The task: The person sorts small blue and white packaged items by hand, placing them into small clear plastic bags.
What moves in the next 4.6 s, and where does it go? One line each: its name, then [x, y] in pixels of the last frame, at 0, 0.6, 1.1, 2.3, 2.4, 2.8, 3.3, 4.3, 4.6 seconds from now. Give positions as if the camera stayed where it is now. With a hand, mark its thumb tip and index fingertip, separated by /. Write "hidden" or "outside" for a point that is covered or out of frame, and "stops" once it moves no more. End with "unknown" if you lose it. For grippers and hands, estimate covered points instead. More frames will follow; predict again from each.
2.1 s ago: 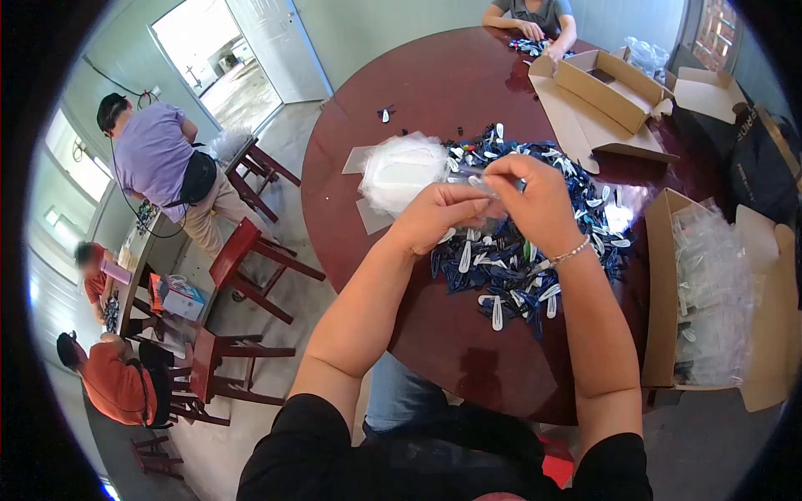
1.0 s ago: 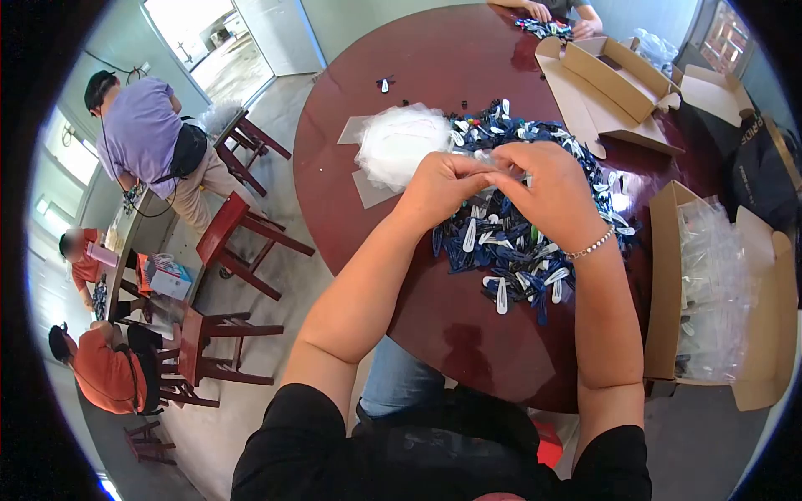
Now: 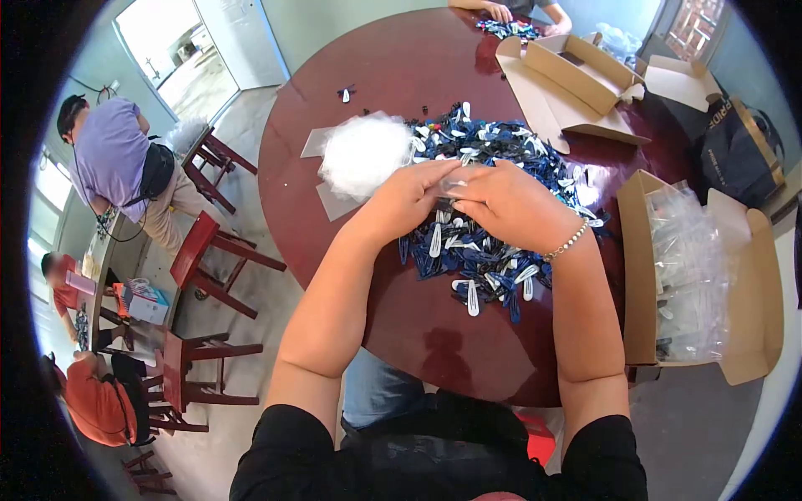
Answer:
small clear plastic bag: [447, 187] [433, 191] [432, 193] [453, 168] [452, 166] [452, 166] [460, 176] [474, 193] [470, 189]
left hand: [438, 187]/[458, 160] [449, 206]/[459, 153] [445, 207]/[458, 160] [446, 187]/[444, 154] [446, 183]/[441, 151] [448, 181]/[442, 150] [452, 190]/[449, 163] [465, 203]/[467, 168] [465, 205]/[463, 167]
right hand: [462, 210]/[456, 202] [459, 214]/[432, 194] [464, 217]/[434, 200] [605, 201]/[602, 197] [604, 210]/[604, 208] [612, 265]/[610, 261] [577, 251]/[583, 243] [508, 208]/[506, 186] [500, 190]/[497, 167]

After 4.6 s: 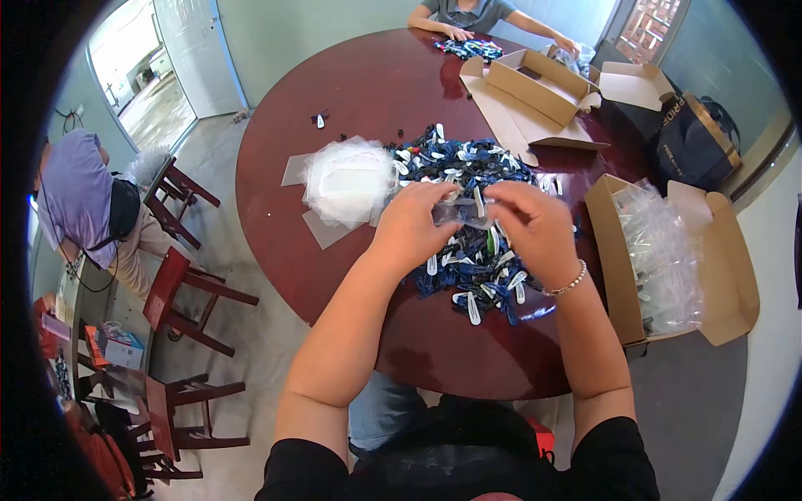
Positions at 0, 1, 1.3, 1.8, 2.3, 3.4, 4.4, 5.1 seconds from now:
small clear plastic bag: [460, 210] [432, 179] [431, 179] [435, 183] [442, 188] hidden [440, 195] [438, 193]
left hand: [456, 226]/[452, 190] [429, 195]/[416, 173] [427, 192]/[414, 170] [429, 196]/[416, 174] [437, 202]/[425, 179] unknown
right hand: [495, 210]/[492, 190] [482, 164]/[474, 152] [495, 169]/[488, 159] [467, 189]/[463, 181] [492, 184]/[488, 178] [490, 195]/[485, 185] [475, 208]/[470, 200] [476, 190]/[478, 180]

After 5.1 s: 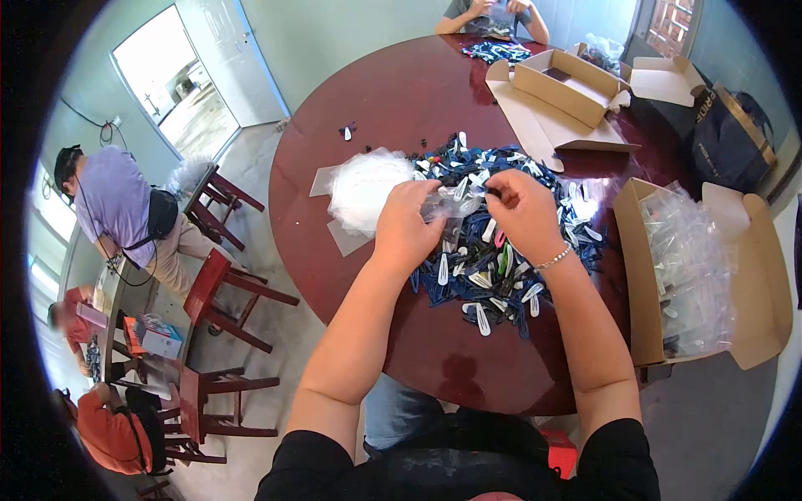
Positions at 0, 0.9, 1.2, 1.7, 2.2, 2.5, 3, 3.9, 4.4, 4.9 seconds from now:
small clear plastic bag: [450, 203] [446, 202] [448, 203] [450, 203] [431, 186] [436, 189] [439, 192] [452, 201] [455, 198] [445, 211]
left hand: [443, 214]/[436, 184] [439, 213]/[431, 184] [440, 213]/[432, 185] [443, 217]/[439, 184] [437, 199]/[428, 184] [436, 201]/[428, 182] [443, 204]/[433, 187] [445, 216]/[436, 187] [452, 217]/[446, 189] [449, 232]/[474, 200]
right hand: [486, 199]/[488, 189] [468, 232]/[467, 223] [487, 205]/[489, 192] [479, 197]/[475, 187] [514, 207]/[508, 197] [503, 216]/[502, 199] [516, 184]/[516, 180] [499, 188]/[498, 180] [498, 196]/[488, 174] [468, 215]/[468, 171]

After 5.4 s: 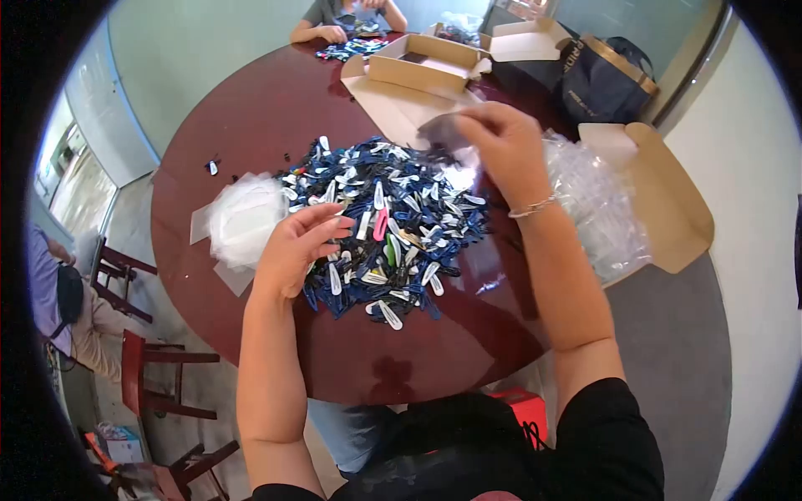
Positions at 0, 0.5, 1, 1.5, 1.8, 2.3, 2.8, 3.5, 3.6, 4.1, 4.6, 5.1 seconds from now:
small clear plastic bag: [445, 133] [597, 226] hidden hidden hidden hidden hidden hidden hidden hidden hidden hidden
small clear plastic bag: hidden hidden [314, 229] [317, 228] [316, 230] [315, 232] [313, 235] [294, 238] [293, 237] [299, 227] [302, 209] [324, 210]
left hand: [336, 220]/[342, 209] [332, 217]/[338, 207] [301, 201]/[304, 196] [304, 197]/[306, 193] [300, 202]/[302, 201] [297, 202]/[303, 202] [293, 201]/[300, 202] [235, 200]/[242, 198] [213, 206]/[221, 203] [282, 205]/[278, 193] [325, 206]/[301, 181] [325, 214]/[338, 212]
right hand: [460, 121]/[460, 119] [601, 228]/[610, 215] [622, 292]/[636, 272] [574, 353]/[582, 338] [575, 362]/[582, 348] unknown

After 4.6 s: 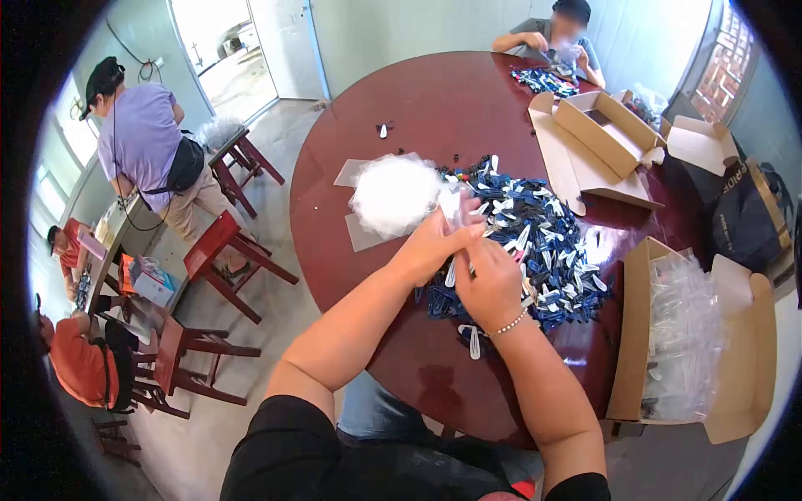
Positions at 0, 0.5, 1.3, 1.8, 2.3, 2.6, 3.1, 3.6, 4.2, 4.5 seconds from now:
small clear plastic bag: [456, 215] [475, 227] [484, 241] [497, 237] [529, 232] [511, 240] [495, 226] [489, 234] [497, 234] [507, 240]
left hand: [477, 224]/[465, 190] [474, 230]/[485, 234] [483, 252]/[490, 252] [492, 255]/[503, 252] [523, 251]/[533, 247] [504, 253]/[519, 246] [496, 241]/[506, 207] [484, 248]/[494, 229] [487, 265]/[515, 215] [499, 267]/[525, 227]
right hand: [460, 252]/[464, 230] [488, 235]/[491, 209] [488, 239]/[499, 235] [510, 234]/[507, 229] [552, 238]/[548, 237] [520, 252]/[510, 239] [519, 250]/[503, 229] [485, 253]/[476, 241] [507, 266]/[486, 255] [508, 269]/[488, 254]

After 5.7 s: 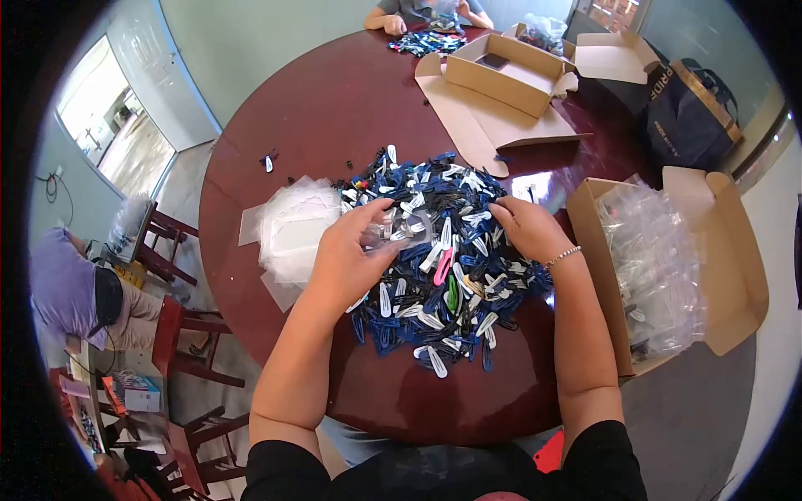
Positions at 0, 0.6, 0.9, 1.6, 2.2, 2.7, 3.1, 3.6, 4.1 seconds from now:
small clear plastic bag: [401, 230] [332, 186] [302, 174] [295, 179] [293, 181] [301, 180] [301, 181] [299, 181] [307, 180]
pile of blue and white hair clips: [439, 257] [439, 257] [439, 257] [439, 257] [439, 257] [431, 267] [426, 270] [446, 257] [452, 268]
left hand: [398, 245]/[388, 202] [352, 205]/[337, 176] [318, 191]/[307, 173] [306, 189]/[302, 184] [303, 193]/[294, 188] [308, 196]/[298, 188] [308, 196]/[297, 186] [308, 197]/[303, 188] [317, 197]/[308, 186]
right hand: [494, 209]/[500, 208] [472, 218]/[479, 202] [442, 195]/[445, 182] [330, 180]/[334, 176] [345, 233]/[350, 227] [399, 308]/[383, 299] [364, 310]/[358, 298] [340, 314]/[338, 302] [454, 318]/[449, 306]

